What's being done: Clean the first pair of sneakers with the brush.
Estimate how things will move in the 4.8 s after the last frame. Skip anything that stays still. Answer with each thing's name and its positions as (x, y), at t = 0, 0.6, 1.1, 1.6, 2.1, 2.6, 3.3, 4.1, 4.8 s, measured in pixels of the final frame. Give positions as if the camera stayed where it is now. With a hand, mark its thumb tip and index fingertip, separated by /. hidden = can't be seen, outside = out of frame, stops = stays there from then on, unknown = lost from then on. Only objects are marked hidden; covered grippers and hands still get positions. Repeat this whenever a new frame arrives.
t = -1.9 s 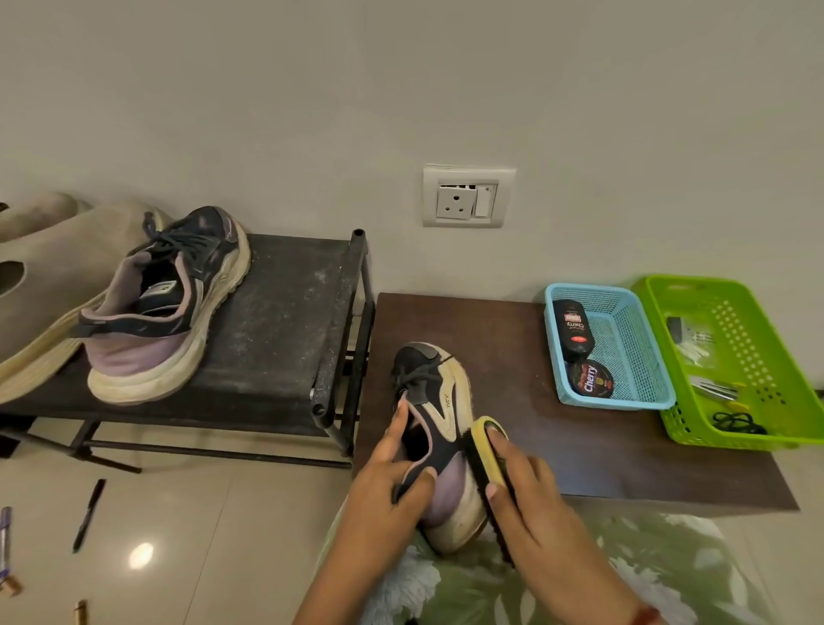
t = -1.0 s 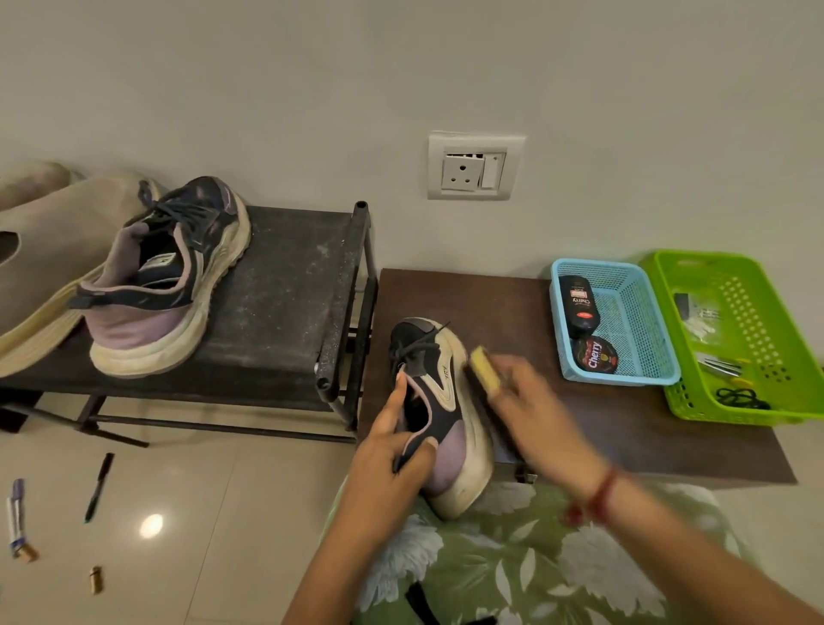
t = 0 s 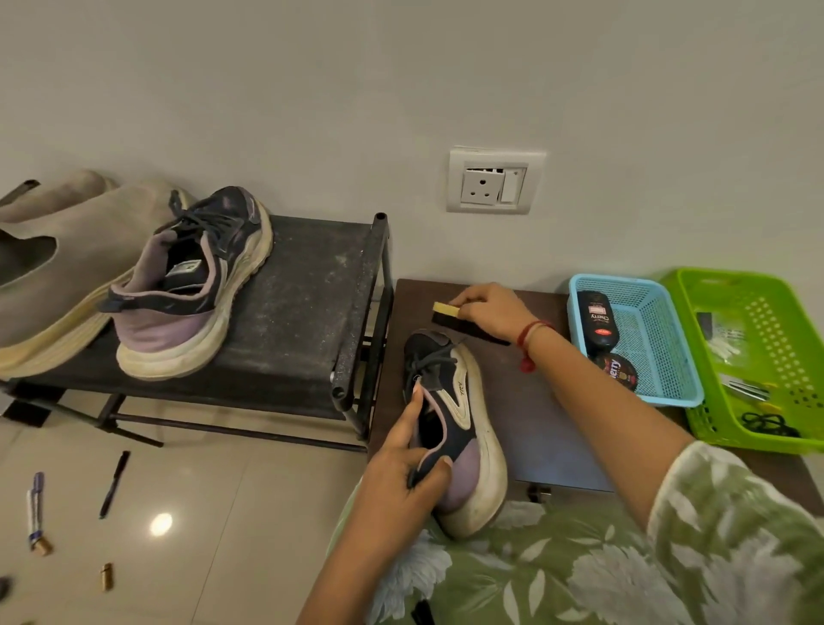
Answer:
yellow shoe brush with black bristles: (463, 321) (464, 331) (519, 359) (590, 438) (620, 468) (578, 461) (483, 425) (467, 406) (471, 401)
navy and lilac sneaker: (453, 428) (464, 434) (468, 429) (477, 438) (484, 451) (446, 308) (305, 286) (297, 293) (297, 293)
navy and lilac sneaker: (192, 283) (192, 283) (192, 283) (192, 283) (192, 283) (192, 283) (192, 283) (196, 281) (157, 230)
left hand: (454, 466)/(442, 490) (460, 469)/(443, 497) (470, 469)/(446, 483) (489, 466)/(475, 471) (512, 439)/(480, 444) (439, 378)/(387, 387) (301, 321)/(283, 307) (174, 307)/(139, 250) (147, 300)/(102, 238)
right hand: (459, 311)/(444, 306) (456, 320)/(442, 320) (520, 340)/(508, 333) (607, 423)/(562, 416) (644, 467)/(605, 439) (599, 457)/(560, 412) (497, 422)/(472, 384) (482, 401)/(453, 366) (483, 404)/(461, 364)

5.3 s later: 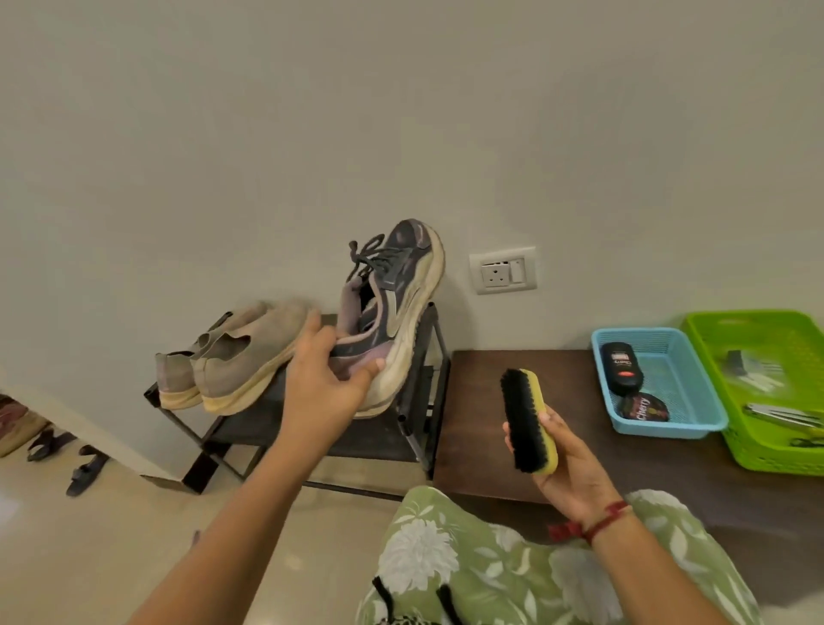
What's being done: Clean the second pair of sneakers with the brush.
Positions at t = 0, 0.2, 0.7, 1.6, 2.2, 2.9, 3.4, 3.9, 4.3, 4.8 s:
yellow shoe brush with black bristles: (528, 420) (573, 424) (584, 461) (562, 448) (559, 441) (564, 436) (561, 449) (569, 440) (552, 449) (539, 461)
navy and lilac sneaker: (386, 316) (455, 369) (504, 420) (511, 426) (503, 418) (509, 437) (500, 436) (498, 436) (496, 436) (487, 426)
left hand: (383, 361)/(358, 350) (456, 420)/(433, 412) (514, 449)/(498, 428) (507, 466)/(497, 453) (519, 432)/(499, 438) (514, 441)/(516, 431) (508, 443)/(509, 433) (509, 447)/(511, 437) (508, 444)/(510, 433) (506, 438)/(507, 432)
right hand: (539, 418)/(519, 400) (581, 421)/(565, 403) (577, 446)/(588, 444) (563, 434)/(550, 433) (553, 443)/(554, 415) (557, 444)/(556, 420) (556, 457)/(550, 433) (560, 454)/(554, 427) (546, 451)/(552, 435) (535, 466)/(545, 431)

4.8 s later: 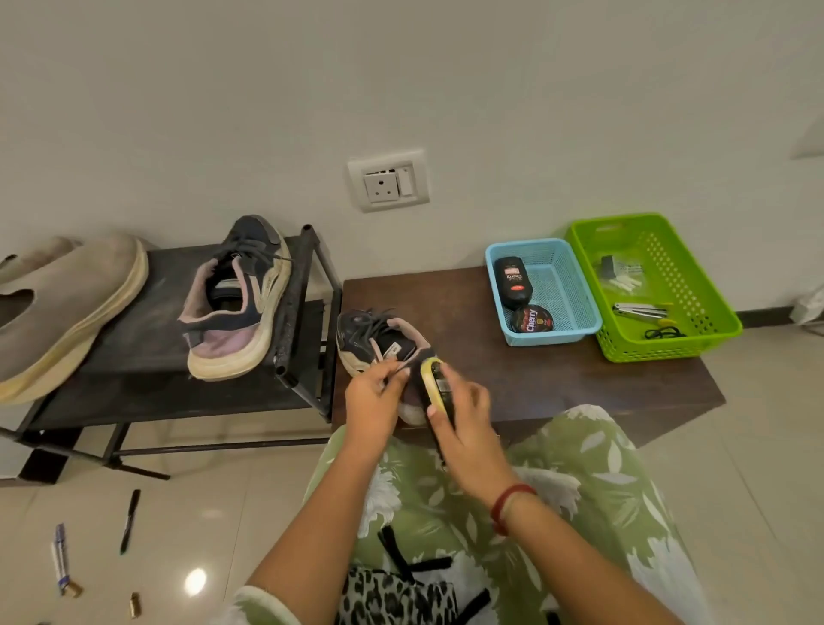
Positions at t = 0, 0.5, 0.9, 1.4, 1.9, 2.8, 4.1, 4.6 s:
yellow shoe brush with black bristles: (439, 393) (474, 392) (452, 380) (477, 406) (473, 393) (484, 384) (480, 387) (473, 381)
left hand: (405, 372)/(406, 365) (408, 364)/(408, 361) (429, 358)/(436, 361) (442, 364)/(441, 366) (451, 349)/(448, 367) (445, 349)/(431, 332) (441, 357)/(426, 334) (436, 362)/(428, 346)
right hand: (435, 400)/(443, 360) (464, 397)/(479, 374) (444, 389)/(463, 357) (479, 395)/(493, 380) (471, 389)/(490, 366) (479, 382)/(488, 363) (475, 377)/(481, 366) (470, 377)/(471, 365)

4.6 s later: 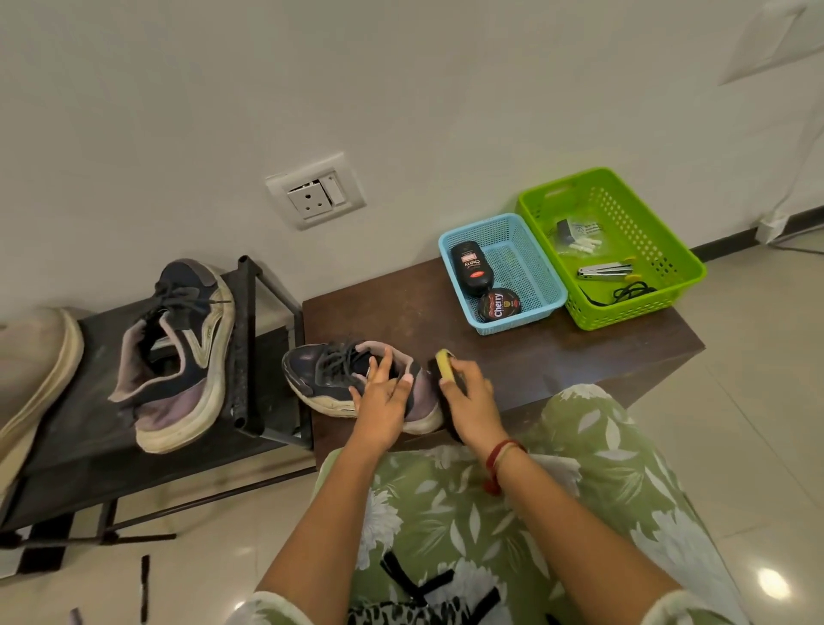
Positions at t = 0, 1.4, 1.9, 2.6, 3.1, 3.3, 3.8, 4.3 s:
yellow shoe brush with black bristles: (448, 384) (442, 404) (404, 391) (423, 389) (402, 390) (429, 377) (418, 382) (425, 418)
navy and lilac sneaker: (363, 384) (372, 371) (363, 366) (373, 367) (369, 361) (370, 362) (379, 364) (389, 359)
left hand: (407, 372)/(398, 355) (410, 416)/(409, 410) (389, 408)/(391, 406) (394, 414)/(393, 403) (391, 411)/(392, 397) (391, 412)/(387, 398) (392, 405)/(382, 409) (402, 417)/(376, 396)
right hand: (444, 381)/(444, 367) (442, 387)/(445, 372) (404, 397)/(403, 370) (418, 392)/(422, 370) (397, 390)/(397, 357) (419, 376)/(425, 350) (410, 380)/(415, 358) (421, 400)/(421, 387)

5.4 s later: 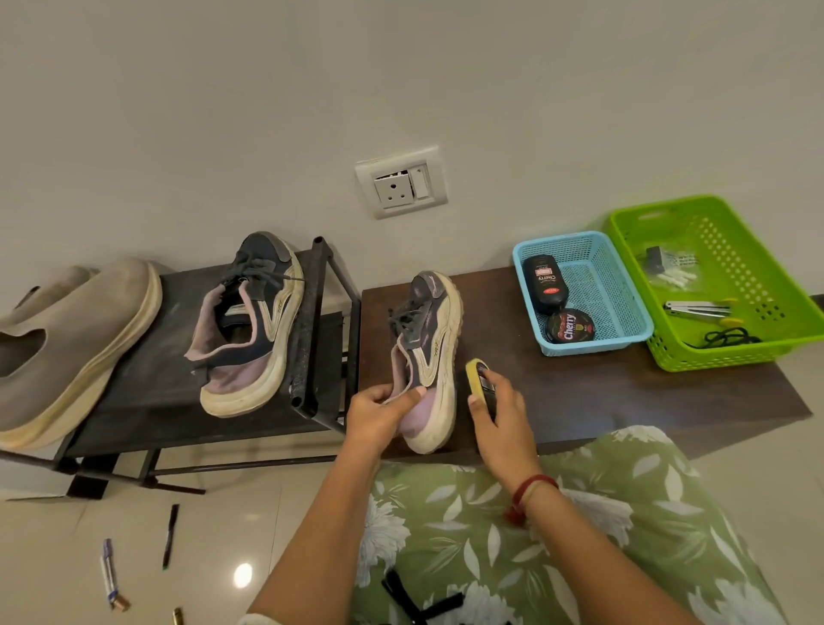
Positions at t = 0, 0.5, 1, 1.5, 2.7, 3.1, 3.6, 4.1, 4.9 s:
yellow shoe brush with black bristles: (482, 390) (462, 382) (445, 377) (466, 381) (500, 397) (472, 386) (457, 377) (479, 367) (445, 386)
navy and lilac sneaker: (427, 360) (438, 359) (446, 357) (456, 362) (446, 353) (439, 349) (433, 347) (424, 353) (414, 362)
left hand: (425, 391)/(412, 398) (423, 390)/(426, 391) (421, 393)/(419, 384) (447, 427)/(430, 413) (442, 395)/(427, 400) (430, 391)/(418, 401) (425, 391)/(412, 403) (396, 405)/(390, 414) (425, 384)/(408, 393)
right hand: (473, 393)/(480, 366) (458, 391)/(463, 361) (449, 394)/(448, 360) (461, 391)/(466, 356) (493, 394)/(505, 373) (472, 390)/(479, 361) (458, 385)/(462, 357) (474, 368)/(483, 350) (443, 374)/(442, 356)

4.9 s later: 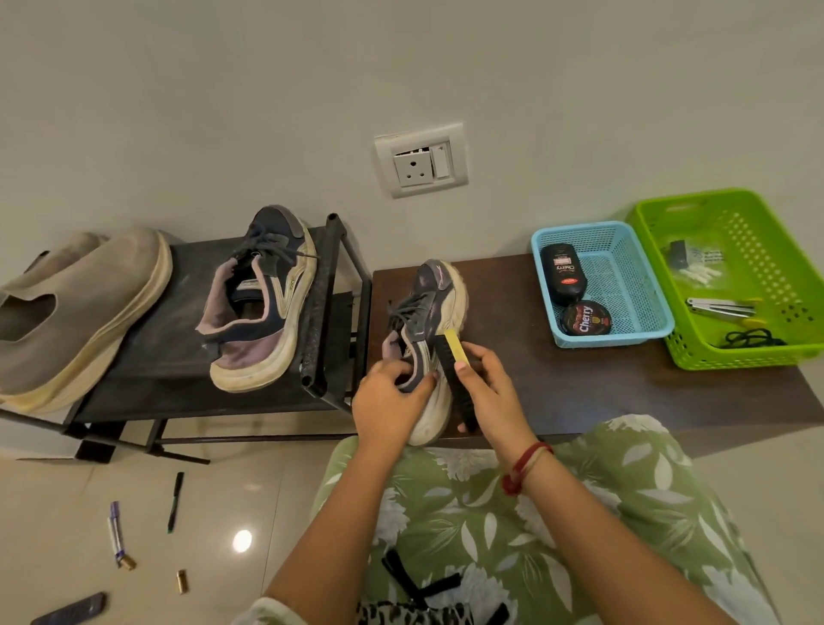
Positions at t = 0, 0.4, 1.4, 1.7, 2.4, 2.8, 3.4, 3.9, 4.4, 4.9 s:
yellow shoe brush with black bristles: (457, 374) (451, 362) (450, 378) (457, 372) (456, 373) (476, 337) (452, 371) (472, 345) (457, 363) (480, 352)
left hand: (436, 370)/(419, 378) (417, 367)/(373, 347) (425, 389)/(402, 354) (427, 389)/(402, 354) (430, 388)/(404, 354) (429, 388)/(404, 354) (429, 386)/(405, 355) (426, 385)/(403, 356) (429, 383)/(398, 351) (400, 372)/(394, 402)
right hand: (456, 361)/(455, 343) (447, 367)/(451, 336) (450, 402)/(439, 355) (459, 399)/(452, 353) (462, 404)/(445, 354) (470, 367)/(470, 315) (455, 401)/(443, 353) (461, 378)/(461, 322) (457, 388)/(447, 342) (478, 382)/(470, 333)

